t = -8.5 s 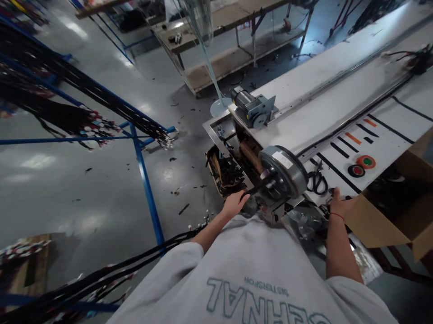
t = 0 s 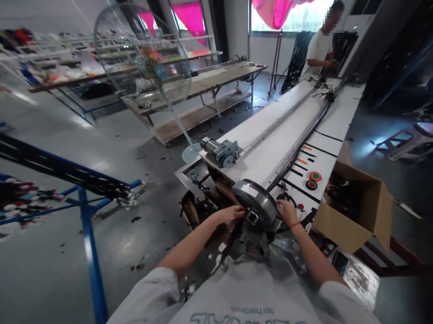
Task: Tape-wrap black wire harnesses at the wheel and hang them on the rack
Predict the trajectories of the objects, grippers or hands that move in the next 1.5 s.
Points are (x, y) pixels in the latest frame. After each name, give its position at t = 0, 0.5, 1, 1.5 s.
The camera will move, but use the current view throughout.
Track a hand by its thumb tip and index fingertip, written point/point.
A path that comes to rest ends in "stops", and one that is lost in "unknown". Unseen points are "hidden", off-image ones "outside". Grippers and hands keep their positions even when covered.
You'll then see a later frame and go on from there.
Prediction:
black scissors: (284, 197) (279, 226) (258, 252) (294, 207)
left hand: (251, 214)/(245, 217) (234, 201)/(232, 203) (233, 201)/(232, 203) (231, 207)/(231, 205)
right hand: (277, 201)/(274, 203) (274, 235)/(274, 231) (252, 232)/(255, 255) (290, 199)/(289, 212)

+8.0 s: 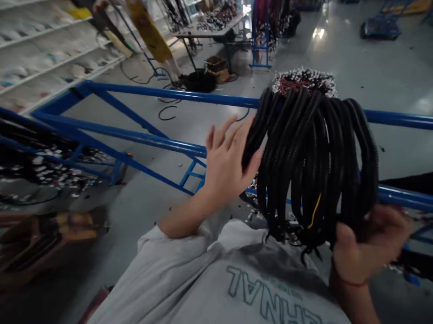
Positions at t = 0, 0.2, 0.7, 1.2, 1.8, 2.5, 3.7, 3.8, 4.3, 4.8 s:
bundle of black wire harnesses: (311, 162) (301, 155) (305, 157) (295, 149) (310, 189) (255, 229) stops
black wire harness: hidden hidden hidden hidden (180, 196) (172, 242) hidden hidden hidden hidden
left hand: (262, 155)/(262, 126) (255, 209)/(237, 172) (269, 216)/(274, 212) (260, 229)/(264, 223) (161, 202)/(177, 207) (116, 300)/(170, 276) unknown
right hand: (335, 222)/(373, 196) (294, 210)/(324, 195) (287, 205)/(290, 209) (271, 222)/(273, 227) (277, 241)/(286, 243) (138, 264)/(148, 265) unknown

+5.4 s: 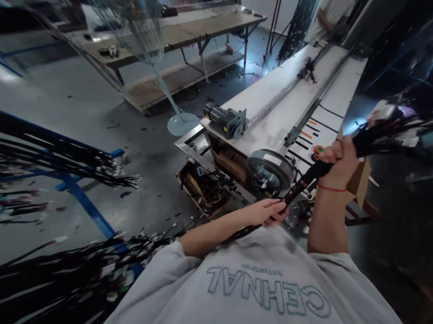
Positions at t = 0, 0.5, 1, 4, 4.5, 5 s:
black wire harness: (304, 183) (294, 179) (280, 185) (249, 181) (252, 177) (255, 179)
left hand: (285, 203)/(277, 213) (291, 191)/(283, 196) (280, 200)/(273, 204) (244, 185)/(242, 194) (251, 177)/(249, 186) (253, 177)/(249, 185)
right hand: (343, 137)/(347, 146) (309, 146)/(310, 155) (299, 152)/(296, 156) unknown

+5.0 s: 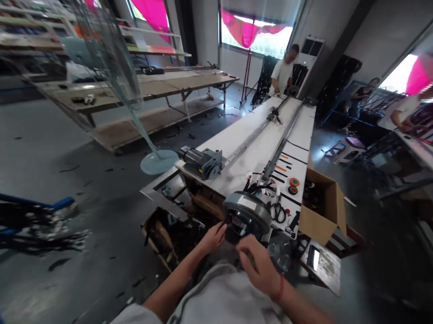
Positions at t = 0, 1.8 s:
left hand: (228, 224)/(226, 232) (236, 222)/(238, 220)
right hand: (236, 249)/(233, 237) (241, 222)/(243, 227)

